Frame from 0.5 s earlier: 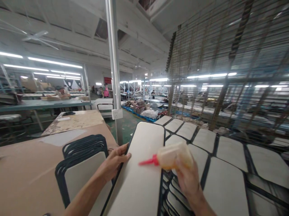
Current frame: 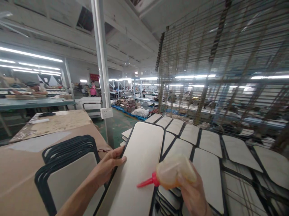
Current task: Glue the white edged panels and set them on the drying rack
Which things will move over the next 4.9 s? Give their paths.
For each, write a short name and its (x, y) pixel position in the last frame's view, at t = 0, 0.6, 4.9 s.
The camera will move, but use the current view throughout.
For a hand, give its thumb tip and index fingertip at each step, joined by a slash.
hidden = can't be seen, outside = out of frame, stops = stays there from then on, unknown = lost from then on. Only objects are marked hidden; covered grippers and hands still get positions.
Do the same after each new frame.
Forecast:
glue squeeze bottle with red nozzle: (197, 171) (273, 215) (195, 144)
white panel with dark edging: (135, 171) (206, 215) hidden
white panel with dark edging: (72, 186) (72, 186) (114, 192)
left hand: (130, 160)/(135, 147) (179, 194)/(175, 170) (106, 180)/(107, 174)

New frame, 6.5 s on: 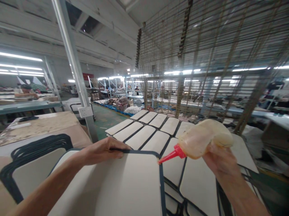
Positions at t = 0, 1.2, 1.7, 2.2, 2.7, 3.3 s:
glue squeeze bottle with red nozzle: (201, 140) (186, 148) (181, 144) (170, 146) (166, 151) (165, 159)
white panel with dark edging: (111, 186) (101, 180) (117, 170) (115, 175) (113, 180) (111, 176)
left hand: (125, 155)/(134, 154) (108, 148)/(116, 145) (115, 150)/(117, 146) (114, 150)/(112, 147) (112, 148)/(109, 146) (107, 144)/(105, 143)
right hand: (208, 140)/(210, 130) (189, 150)/(193, 133) (184, 145)/(189, 137) (172, 146)/(176, 139) (168, 151)/(172, 139) (167, 159)/(170, 144)

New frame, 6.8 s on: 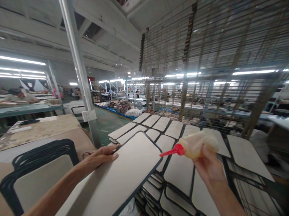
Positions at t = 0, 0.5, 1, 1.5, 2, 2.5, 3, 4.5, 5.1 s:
glue squeeze bottle with red nozzle: (196, 146) (195, 145) (198, 150) (194, 156) (188, 161) (187, 168) (188, 175) (237, 197) (235, 194)
white panel with dark edging: (115, 177) (113, 177) (120, 177) (126, 177) (124, 180) (128, 176) (129, 163) (185, 174) (183, 176)
left hand: (119, 155)/(125, 147) (113, 155)/(122, 147) (118, 158)/(125, 149) (124, 156)/(128, 147) (124, 151)/(127, 143) (126, 144)/(129, 138) (125, 139)/(127, 134) (178, 156)/(175, 144) (179, 158)/(177, 145)
right hand: (202, 144)/(201, 137) (199, 145)/(201, 140) (201, 150)/(205, 145) (197, 157)/(202, 147) (189, 162)/(196, 147) (189, 170)/(194, 150) (190, 177)/(195, 155) (248, 204)/(247, 179) (246, 194)/(251, 172)

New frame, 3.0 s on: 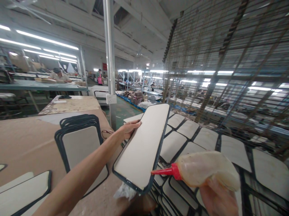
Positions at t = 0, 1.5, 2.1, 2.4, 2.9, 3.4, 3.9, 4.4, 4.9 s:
glue squeeze bottle with red nozzle: (204, 170) (257, 205) (257, 201) (275, 154) (260, 172) outside outside hidden hidden
white panel with dark edging: (144, 146) (199, 168) (197, 169) (196, 176) (179, 168) (193, 181) outside outside outside
left hand: (144, 124)/(145, 121) (196, 151)/(193, 140) (197, 152)/(195, 141) (196, 156)/(197, 145) (180, 150)/(182, 139) (194, 161)/(196, 150) (270, 207)/(266, 186) outside/(272, 201) (253, 213)/(252, 198)
right hand: (207, 171)/(214, 155) (270, 215)/(274, 193) (272, 204)/(285, 187) (279, 165)/outside (265, 180)/(283, 172) unknown

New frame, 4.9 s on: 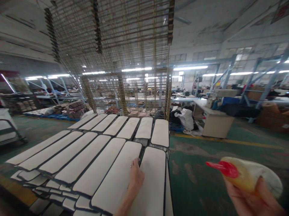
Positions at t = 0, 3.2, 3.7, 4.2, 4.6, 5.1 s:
glue squeeze bottle with red nozzle: hidden hidden hidden (103, 154) (43, 176) (5, 164)
hinged wire rack shelf: hidden (123, 142) (94, 146) stops
left hand: (138, 173)/(141, 161) (164, 127)/(163, 127) unknown

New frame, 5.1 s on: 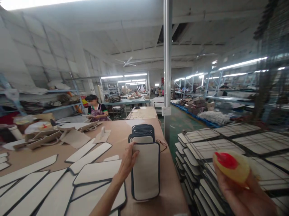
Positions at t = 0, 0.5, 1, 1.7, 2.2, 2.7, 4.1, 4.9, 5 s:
glue squeeze bottle with red nozzle: (233, 167) (213, 144) (247, 124) outside outside (269, 145) outside outside outside
white panel with dark edging: (146, 171) (150, 176) (158, 168) (175, 171) (170, 175) (167, 171) hidden (154, 169) (154, 167)
left hand: (136, 150)/(135, 141) (139, 162)/(138, 159) (173, 151)/(180, 152) (219, 170)/(227, 180) (208, 167)/(213, 176) (199, 163)/(207, 172) unknown
right hand: (245, 167)/(233, 158) (219, 140)/(217, 137) (251, 127)/(260, 113) outside outside outside/(259, 124) outside outside outside

